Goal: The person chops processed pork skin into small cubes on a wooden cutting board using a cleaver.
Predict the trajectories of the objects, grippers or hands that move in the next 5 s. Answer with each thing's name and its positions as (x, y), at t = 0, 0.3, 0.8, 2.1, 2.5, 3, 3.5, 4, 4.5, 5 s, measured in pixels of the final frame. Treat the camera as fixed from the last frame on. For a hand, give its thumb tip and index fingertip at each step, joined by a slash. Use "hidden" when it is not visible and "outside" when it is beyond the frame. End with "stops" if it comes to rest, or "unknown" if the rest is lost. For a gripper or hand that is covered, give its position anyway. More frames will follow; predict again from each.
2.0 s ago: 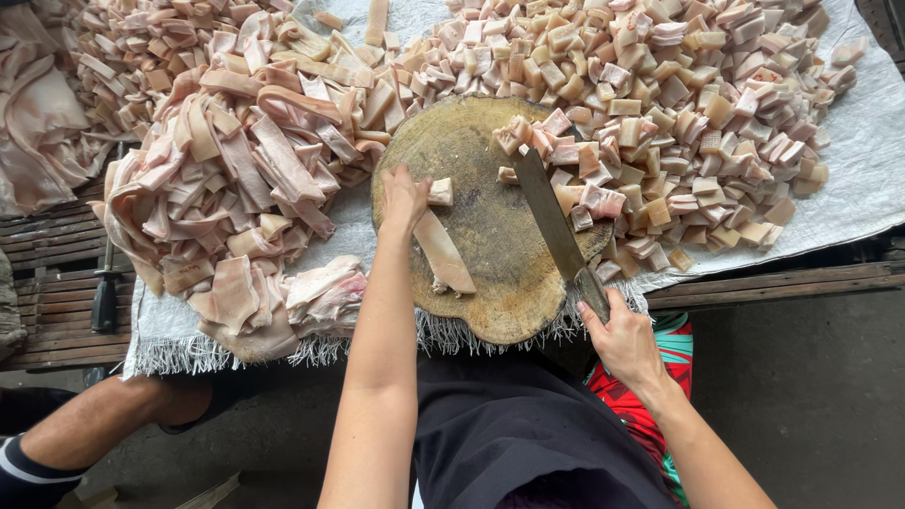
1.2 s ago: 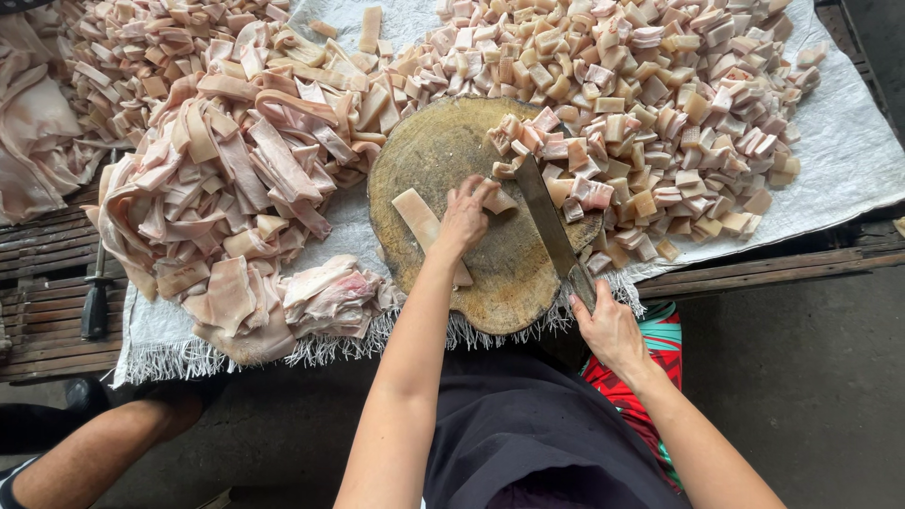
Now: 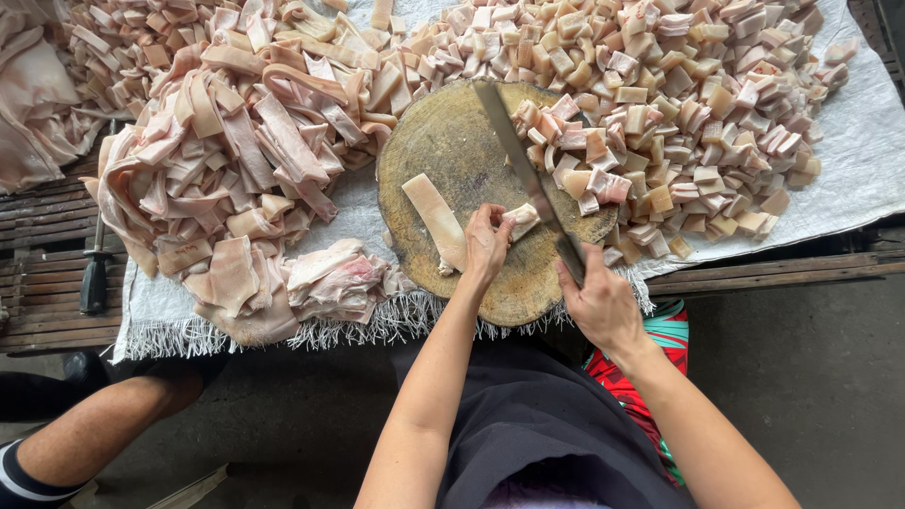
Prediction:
cleaver: (534, 184) (535, 202) (513, 210) (545, 222) (553, 219) (556, 218) (557, 217) (548, 219) (516, 205) (504, 210)
long flat pork skin strip: (437, 221) (437, 221) (437, 221) (454, 222) (464, 215) (496, 234) (498, 233) (483, 239) (462, 244) (466, 241)
left hand: (510, 220)/(503, 215) (510, 220)/(503, 216) (499, 217)/(487, 205) (464, 231)/(440, 232) (463, 212)/(469, 202) (424, 259)/(444, 215) (483, 260)/(452, 233) (441, 252)/(436, 241) (435, 252)/(432, 246) (446, 249)/(441, 243)
right hand: (560, 269)/(576, 257) (563, 264)/(580, 257) (545, 270)/(564, 258) (579, 287)/(598, 280) (582, 284)/(601, 276) (583, 285)/(602, 277) (581, 286)/(603, 276) (579, 287)/(594, 279) (547, 266)/(564, 261) (535, 273)/(555, 263)

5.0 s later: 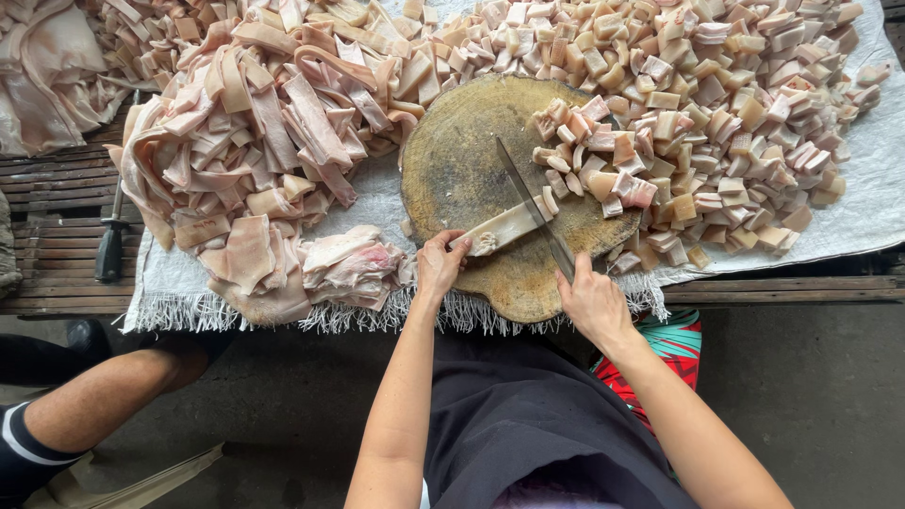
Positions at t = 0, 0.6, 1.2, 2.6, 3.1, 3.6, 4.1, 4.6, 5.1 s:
cleaver: (532, 205) (533, 186) (524, 187) (512, 209) (508, 169) (508, 216) (676, 191) (693, 128) (730, 65)
handful of pork skin cubes: hidden hidden hidden (558, 188) (558, 188) (558, 188) (577, 166) (650, 86) outside
left hand: (468, 240)/(463, 234) (479, 234)/(474, 224) (478, 233)/(474, 225) (490, 228)/(486, 223) (471, 229)/(471, 220) (504, 244)/(496, 236) (597, 228)/(554, 170) (640, 134)/(643, 65) (640, 14)/outside
right hand: (558, 270)/(579, 262) (558, 265)/(579, 258) (550, 270)/(569, 266) (543, 278)/(562, 269) (544, 270)/(559, 264) (544, 277)/(557, 278) (655, 268)/(676, 266) (671, 202)/(688, 202) (714, 142)/(720, 147)

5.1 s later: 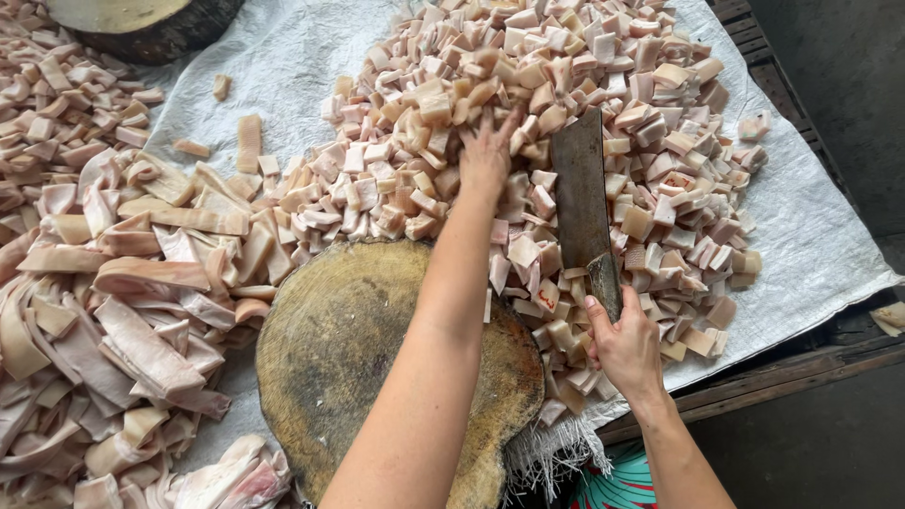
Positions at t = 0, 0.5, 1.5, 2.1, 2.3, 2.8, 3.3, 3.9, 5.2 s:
cleaver: (584, 209) (528, 285) (426, 351) (432, 337) (432, 331) (421, 334) (423, 335) (428, 330) (419, 349)
handful of pork skin cubes: (478, 113) (478, 133) hidden hidden hidden hidden hidden hidden hidden
bunch of pink pork skin strips: hidden hidden hidden hidden (176, 369) (136, 464) (328, 370) (330, 378) (330, 378)
bunch of tan pork skin strips: hidden hidden hidden hidden hidden hidden hidden (230, 376) (216, 398)
left hand: (487, 144)/(516, 104) (404, 210)/(401, 183) (218, 375)/(167, 382) (220, 332)/(186, 348) (209, 344)/(189, 351) (168, 428)/(184, 393) (326, 368)/(284, 337) (240, 380)/(192, 352) (229, 430)/(213, 358)
right hand: (592, 301)/(603, 293) (568, 385)/(573, 374) (468, 429)/(486, 402) (469, 415)/(492, 397) (470, 412)/(491, 396) (460, 413)/(485, 387) (461, 412)/(486, 387) (464, 409)/(491, 386) (461, 422)/(483, 404)

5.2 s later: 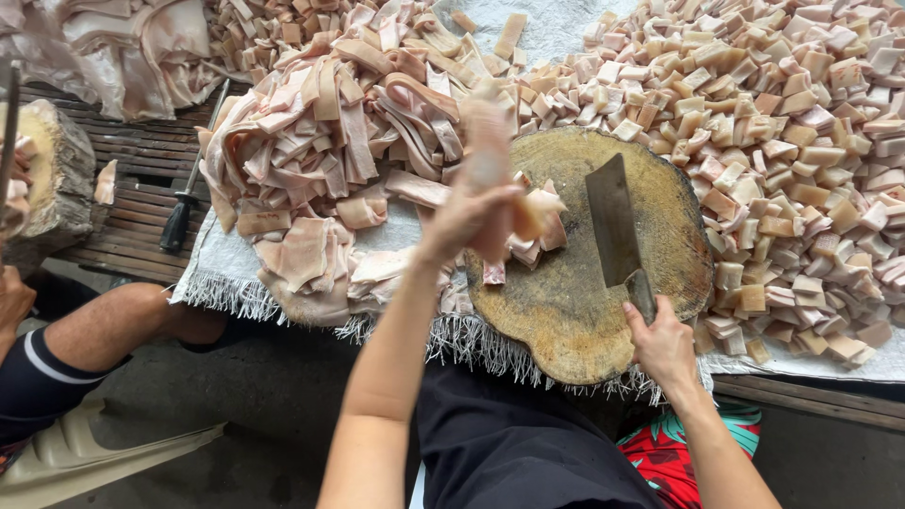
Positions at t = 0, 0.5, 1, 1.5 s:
cleaver: (618, 238) (644, 240) (639, 244) (632, 240)
bunch of tan pork skin strips: (491, 177) (580, 249) stops
curled pork skin strips: hidden (442, 141) (439, 130) (397, 172)
left hand: (517, 191)/(494, 151) (459, 194)/(445, 182) (466, 158)/(469, 129) (391, 200)/(382, 186)
right hand: (629, 307)/(644, 309) (641, 312)/(664, 316) stops

